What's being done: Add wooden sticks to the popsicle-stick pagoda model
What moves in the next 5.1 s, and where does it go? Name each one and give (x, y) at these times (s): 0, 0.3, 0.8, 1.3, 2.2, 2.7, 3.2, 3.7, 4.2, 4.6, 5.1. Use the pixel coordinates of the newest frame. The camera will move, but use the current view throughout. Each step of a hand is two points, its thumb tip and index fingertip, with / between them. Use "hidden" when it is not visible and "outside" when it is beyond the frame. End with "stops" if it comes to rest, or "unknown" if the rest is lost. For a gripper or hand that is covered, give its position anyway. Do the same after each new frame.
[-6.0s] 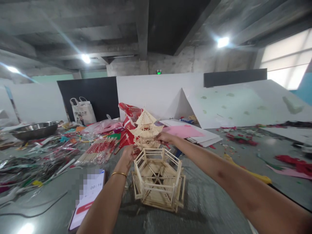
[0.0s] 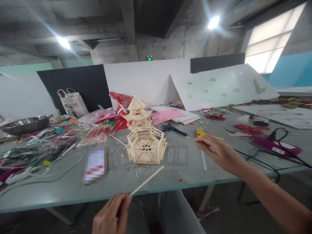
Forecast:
wooden chopstick: (142, 185) (163, 194) (155, 166) (160, 162) (161, 158) stops
left hand: (131, 202)/(132, 202) (152, 199)/(154, 201) (142, 165)/(142, 167) (141, 160)/(142, 159) (145, 155)/(144, 156) stops
right hand: (197, 149)/(193, 146) (175, 196)/(165, 190) (163, 168)/(162, 169) (159, 159)/(158, 160) (159, 157)/(158, 158) (159, 157)/(158, 157) (159, 156)/(158, 156) (158, 156)/(158, 156) (158, 156)/(158, 156) stops

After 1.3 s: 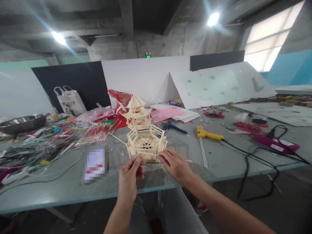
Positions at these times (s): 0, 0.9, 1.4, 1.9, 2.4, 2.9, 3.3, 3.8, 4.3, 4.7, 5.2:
wooden chopstick: (161, 161) (162, 156) (162, 154) (161, 153) (161, 154) (161, 154) (161, 154) (161, 154) (161, 155) (157, 141) (135, 121)
left hand: (142, 158)/(142, 157) (146, 154)/(145, 154) (145, 152)/(144, 153) (146, 152)/(144, 154) (146, 152)/(144, 153) (145, 153)/(144, 153) (146, 153)/(144, 153) (145, 153)/(144, 154) (145, 153)/(144, 154) (140, 154)/(142, 153) (118, 123)/(119, 124)
right hand: (160, 157)/(158, 158) (160, 156)/(158, 156) (160, 155)/(159, 155) (160, 154)/(158, 154) (159, 154)/(159, 154) (158, 154)/(159, 154) (158, 153)/(160, 153) (157, 153)/(160, 152) (157, 154)/(160, 152) (174, 131)/(171, 131) (152, 121)/(154, 123)

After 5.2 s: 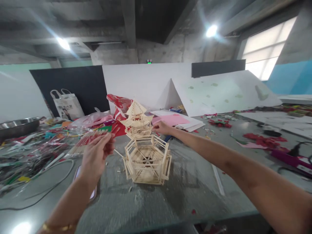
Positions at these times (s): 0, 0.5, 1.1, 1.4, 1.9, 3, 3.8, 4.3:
wooden chopstick: (134, 131) (144, 129) (144, 129) (145, 129) (144, 129) (143, 129) (155, 124) (168, 136)
left hand: (114, 136)/(115, 136) (137, 132)/(136, 133) (138, 133)/(138, 131) (139, 133)/(139, 131) (139, 133)/(139, 131) (137, 134)/(137, 134) (146, 128)/(146, 126) (157, 143)/(158, 141)
right hand: (153, 130)/(156, 133) (147, 131)/(147, 132) (145, 130)/(146, 131) (145, 130)/(146, 130) (145, 129)/(147, 130) (145, 129)/(148, 130) (154, 128)/(160, 130) (163, 140)/(171, 142)

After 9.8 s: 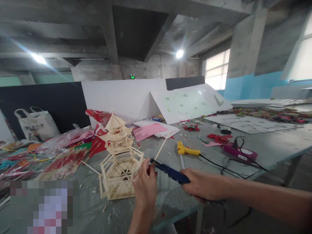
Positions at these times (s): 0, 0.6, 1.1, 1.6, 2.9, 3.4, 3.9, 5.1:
wooden chopstick: (158, 153) (155, 133) (153, 131) (154, 141) (148, 141) (150, 142) hidden hidden
blue-handled cutters: (176, 175) (173, 159) (169, 152) (163, 150) (156, 149) (153, 150) (151, 150) (149, 152)
left hand: (151, 165)/(150, 160) (146, 147)/(146, 141) (143, 138)/(143, 134) (141, 131)/(138, 130) (141, 154)/(139, 154) (146, 151)/(144, 150) (144, 139)/(142, 139) (119, 213)/(123, 220)
right hand: (189, 191)/(190, 192) (173, 168)/(180, 174) (164, 159)/(172, 162) (157, 153)/(164, 155) (150, 155)/(156, 154) unknown

